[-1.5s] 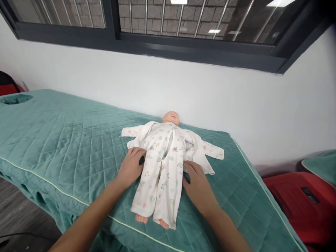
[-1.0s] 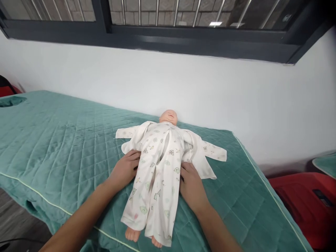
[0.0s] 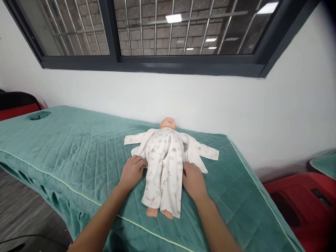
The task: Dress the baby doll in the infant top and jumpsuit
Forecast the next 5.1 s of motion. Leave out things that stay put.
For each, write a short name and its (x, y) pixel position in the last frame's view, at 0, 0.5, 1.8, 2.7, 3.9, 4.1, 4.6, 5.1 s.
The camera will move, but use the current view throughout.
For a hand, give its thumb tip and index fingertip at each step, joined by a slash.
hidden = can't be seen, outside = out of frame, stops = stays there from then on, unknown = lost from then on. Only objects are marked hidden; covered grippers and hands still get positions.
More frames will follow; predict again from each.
white printed infant top: (167, 143) (166, 144) (162, 142) (164, 142) (168, 149) (169, 150) stops
left hand: (142, 164)/(145, 168) (141, 158)/(143, 157) (134, 145)/(133, 155) (163, 156)/(170, 148) (167, 124)/(169, 129) (165, 127)/(167, 129) (168, 125)/(170, 127) (167, 128)/(171, 127)
right hand: (183, 168)/(181, 171) (189, 164)/(190, 171) (167, 149)/(172, 150) (169, 153)/(171, 148) (175, 126)/(174, 126) (172, 127)/(173, 130) stops

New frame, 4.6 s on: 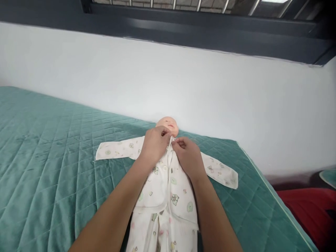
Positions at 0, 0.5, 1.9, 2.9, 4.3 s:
left hand: (169, 133)/(172, 136) (167, 138)/(174, 136) (169, 139)/(173, 137) (167, 137)/(169, 138) (171, 147)/(170, 152)
right hand: (174, 141)/(173, 144) (176, 141)/(173, 143) (170, 142)/(171, 136) (175, 142)/(168, 137) (178, 151)/(174, 149)

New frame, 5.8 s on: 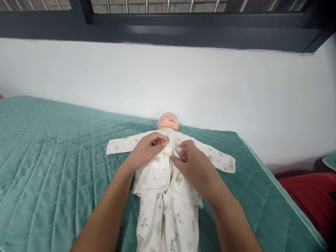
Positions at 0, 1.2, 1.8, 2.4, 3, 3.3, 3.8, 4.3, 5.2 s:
left hand: (166, 143)/(168, 143) (171, 155)/(171, 157) (175, 154)/(168, 158) (169, 162)/(172, 161) (166, 162)/(169, 160) (166, 162)/(170, 157) (167, 147)/(168, 148) (169, 143)/(174, 140) (169, 138)/(173, 130)
right hand: (175, 157)/(179, 152) (173, 145)/(176, 161) (174, 144)/(176, 155) (174, 145)/(174, 155) (175, 145)/(175, 153) (177, 145)/(176, 152) (192, 141)/(192, 144) (176, 148)/(177, 137) (174, 137)/(168, 133)

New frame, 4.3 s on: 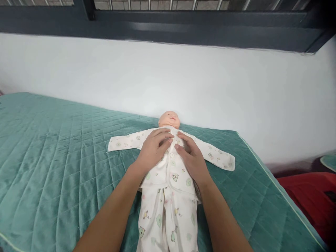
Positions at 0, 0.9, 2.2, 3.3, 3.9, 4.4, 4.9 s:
white printed infant pants: (167, 220) (167, 220) (167, 220) (163, 221) (168, 215) (170, 225) (167, 229)
left hand: (171, 140)/(175, 137) (171, 135)/(175, 127) (112, 153)/(112, 141) outside outside outside unknown
right hand: (177, 145)/(178, 135) (175, 135)/(170, 130) (234, 179)/(237, 166) outside outside outside (209, 175)/(207, 170)

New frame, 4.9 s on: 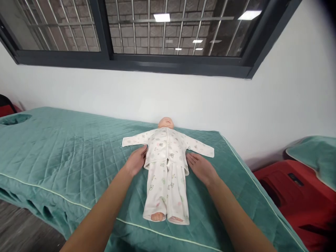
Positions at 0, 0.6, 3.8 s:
baby doll: (166, 155) (166, 148) (172, 153)
white printed infant top: (166, 146) (167, 140) (176, 147)
white printed infant pants: (167, 192) (165, 182) (159, 191)
right hand: (193, 155)/(192, 152) (182, 140)/(179, 136) (198, 219)/(189, 178)

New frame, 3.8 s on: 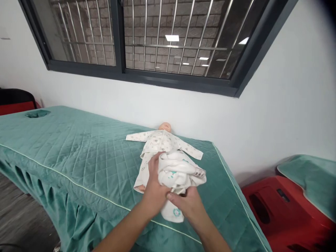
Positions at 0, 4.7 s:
white jumpsuit with teal print: (178, 178) (188, 149)
left hand: (177, 174)/(167, 154) (163, 128)/(167, 129)
right hand: (168, 191)/(171, 169) (176, 125)/(175, 122)

